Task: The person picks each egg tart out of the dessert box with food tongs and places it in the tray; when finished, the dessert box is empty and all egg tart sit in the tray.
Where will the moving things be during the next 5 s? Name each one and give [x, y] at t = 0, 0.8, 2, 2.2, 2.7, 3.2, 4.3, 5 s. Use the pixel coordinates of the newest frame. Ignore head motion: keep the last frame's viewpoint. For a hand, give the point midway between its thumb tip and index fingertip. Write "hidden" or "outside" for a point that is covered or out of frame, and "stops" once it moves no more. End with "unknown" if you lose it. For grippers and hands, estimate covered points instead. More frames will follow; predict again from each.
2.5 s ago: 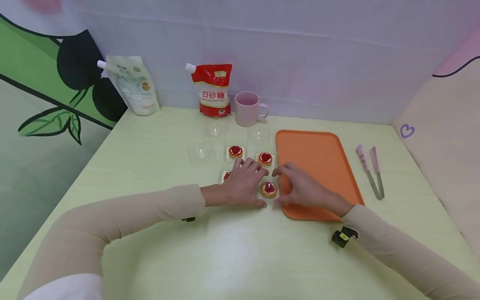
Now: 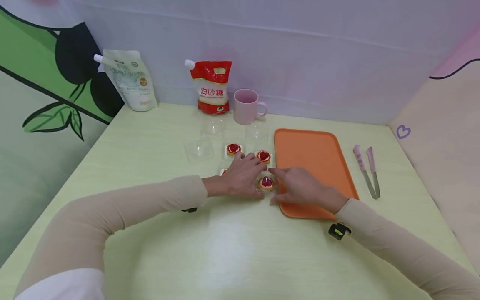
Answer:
clear plastic dessert box lid: [266, 181] [267, 181] [268, 177] [272, 174] [282, 169] [274, 162] [235, 137] [198, 168]
left hand: [259, 182] [259, 183] [260, 181] [259, 179] [258, 177] [257, 154] [216, 129] [185, 169]
right hand: [263, 186] [263, 185] [266, 176] [272, 174] [277, 169] [271, 163] [231, 129] [198, 159]

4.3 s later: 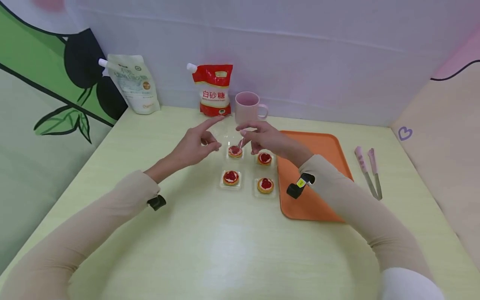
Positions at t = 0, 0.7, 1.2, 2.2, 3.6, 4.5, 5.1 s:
clear plastic dessert box lid: [235, 139] [199, 170] [199, 173] stops
left hand: [217, 131] [187, 171] [186, 170] [182, 163] [223, 151] stops
right hand: [232, 132] [199, 161] [198, 163] [204, 158] [339, 134] [364, 162] [362, 165]

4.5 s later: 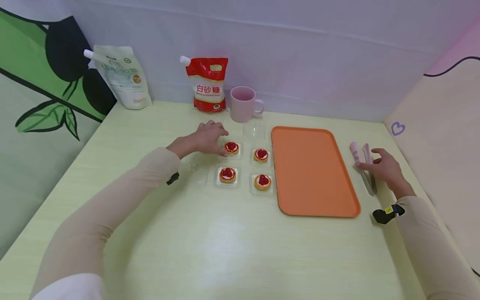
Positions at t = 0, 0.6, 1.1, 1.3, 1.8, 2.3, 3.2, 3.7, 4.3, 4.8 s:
pink-tipped metal food tongs: [365, 167] [366, 166] [356, 149] [342, 142] [293, 131] [259, 141] [252, 140] [251, 139] [241, 131] [240, 130]
right hand: [357, 157] [356, 160] [346, 148] [333, 143] [287, 134] [251, 142] [242, 143] [248, 140] [232, 125] [228, 127]

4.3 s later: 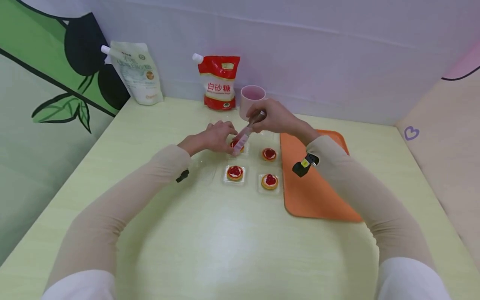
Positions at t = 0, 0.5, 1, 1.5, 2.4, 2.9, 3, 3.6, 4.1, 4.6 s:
pink-tipped metal food tongs: [248, 130] [248, 129] [249, 129] [249, 128] [252, 125] [254, 125] [254, 125] [256, 125] [271, 115] [313, 120]
egg tart with red topping: [237, 146] [237, 146] [237, 146] [237, 146] [238, 143] [239, 143] [240, 144] [241, 144] [253, 132] [290, 133]
right hand: [241, 125] [237, 127] [237, 128] [234, 131] [238, 130] [240, 130] [241, 130] [241, 129] [256, 118] [295, 122]

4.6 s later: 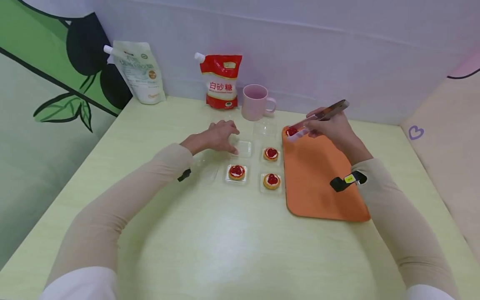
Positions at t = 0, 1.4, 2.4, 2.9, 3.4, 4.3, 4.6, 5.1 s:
pink-tipped metal food tongs: [317, 119] [332, 132] [325, 130] [297, 133] [266, 146] [253, 151] [253, 151] [269, 142]
egg tart with red topping: [293, 133] [306, 147] stops
egg tart with red topping: [237, 172] [237, 172] [237, 172] [237, 172] [237, 172] [237, 172] [237, 172] [248, 158]
left hand: [233, 144] [233, 144] [234, 140] [229, 160] [226, 170] stops
right hand: [298, 121] [315, 132] [304, 129] [277, 135] [250, 149] [238, 159] [237, 158] [253, 146]

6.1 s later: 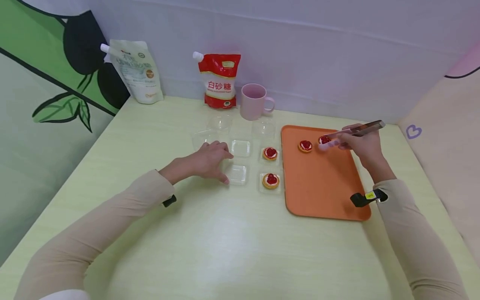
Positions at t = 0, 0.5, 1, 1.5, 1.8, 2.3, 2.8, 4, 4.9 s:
pink-tipped metal food tongs: [351, 133] [348, 137] [352, 133] [332, 138] [312, 152] [297, 161] [291, 163] [351, 149] [352, 150]
egg tart with red topping: [271, 181] [271, 181] [271, 181] [271, 181] [271, 181] [271, 181] [270, 180] [322, 159] [325, 161]
left hand: [225, 171] [225, 170] [226, 167] [248, 167] [259, 174] [262, 179] stops
right hand: [332, 132] [332, 135] [333, 131] [309, 138] [290, 154] [278, 165] [273, 169] [330, 149] [334, 149]

